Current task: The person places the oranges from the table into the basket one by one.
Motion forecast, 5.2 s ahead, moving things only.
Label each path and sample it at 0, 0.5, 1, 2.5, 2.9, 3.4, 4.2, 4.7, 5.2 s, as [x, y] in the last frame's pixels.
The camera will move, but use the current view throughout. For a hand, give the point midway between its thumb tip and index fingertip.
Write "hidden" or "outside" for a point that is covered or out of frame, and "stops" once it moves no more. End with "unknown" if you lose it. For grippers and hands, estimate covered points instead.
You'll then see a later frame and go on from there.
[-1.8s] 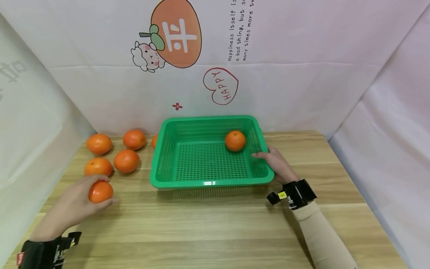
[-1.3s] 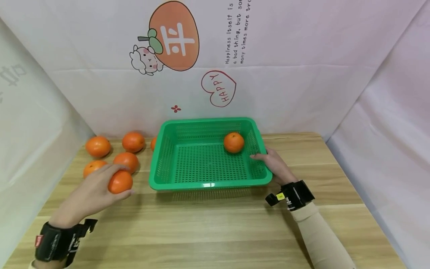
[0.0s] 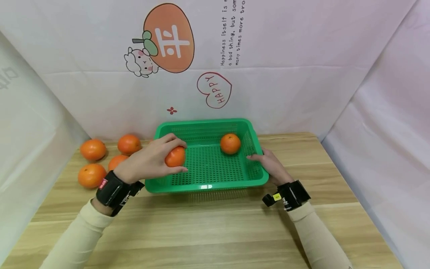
orange: [175, 157] [196, 156] [208, 155] [235, 168] [233, 167] stops
left hand: [191, 161] [210, 163] [221, 162] [245, 171] [244, 168] [218, 145] [183, 132] [165, 127] [156, 135]

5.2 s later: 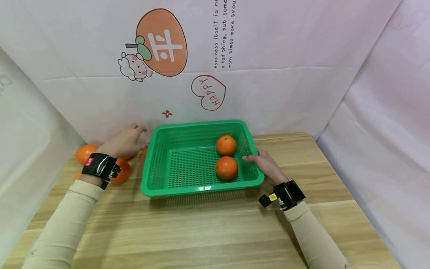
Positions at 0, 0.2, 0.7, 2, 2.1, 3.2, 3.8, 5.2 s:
orange: [146, 152] [146, 152] [146, 152] hidden hidden [145, 144] [136, 137] [172, 132]
left hand: [152, 138] [153, 141] [156, 145] [166, 149] [167, 146] [157, 146] [146, 138] [183, 135]

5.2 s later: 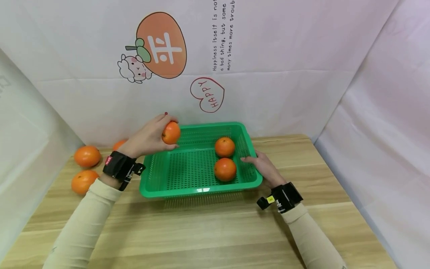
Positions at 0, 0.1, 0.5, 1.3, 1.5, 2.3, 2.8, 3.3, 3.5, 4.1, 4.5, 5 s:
orange: [171, 133] [174, 133] [185, 138] [197, 144] [201, 146] [206, 150] stops
left hand: [182, 136] [185, 137] [195, 141] [207, 147] [210, 149] [215, 148] [217, 148] [215, 146] [215, 145] [212, 143] [211, 139] [204, 136]

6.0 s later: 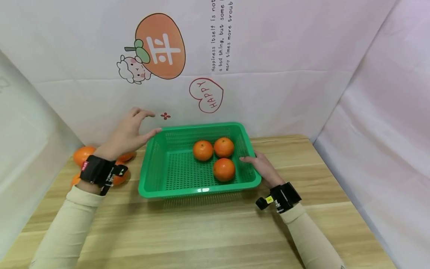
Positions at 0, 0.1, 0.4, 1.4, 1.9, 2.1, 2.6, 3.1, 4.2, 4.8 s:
orange: [118, 174] [118, 174] [118, 174] [118, 174] [123, 172] [126, 172] [129, 172] [125, 170] [144, 152] [170, 155]
left hand: [160, 124] [154, 124] [138, 134] [126, 163] [136, 171] [139, 177] [142, 180] [139, 171] [158, 153] [183, 157]

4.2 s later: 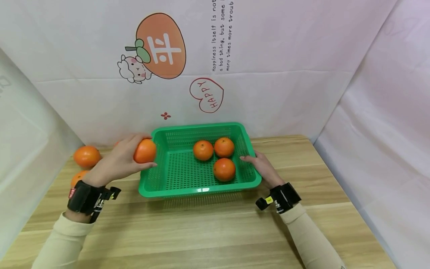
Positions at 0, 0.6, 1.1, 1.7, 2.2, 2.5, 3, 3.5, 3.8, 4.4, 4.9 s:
orange: [144, 152] [170, 155] [185, 154] [198, 160] [205, 166] [206, 168] [207, 170] [207, 172] [206, 172] stops
left hand: [158, 152] [183, 157] [196, 158] [208, 165] [214, 170] [216, 173] [219, 172] [218, 172] [218, 171] [211, 162] [203, 155]

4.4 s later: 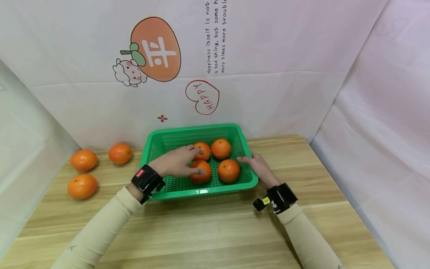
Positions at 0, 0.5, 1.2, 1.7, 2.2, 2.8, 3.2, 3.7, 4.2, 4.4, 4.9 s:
left hand: [208, 164] [199, 156] [180, 146] [165, 139] [149, 137] [131, 140] [131, 143] [128, 145] [128, 150] stops

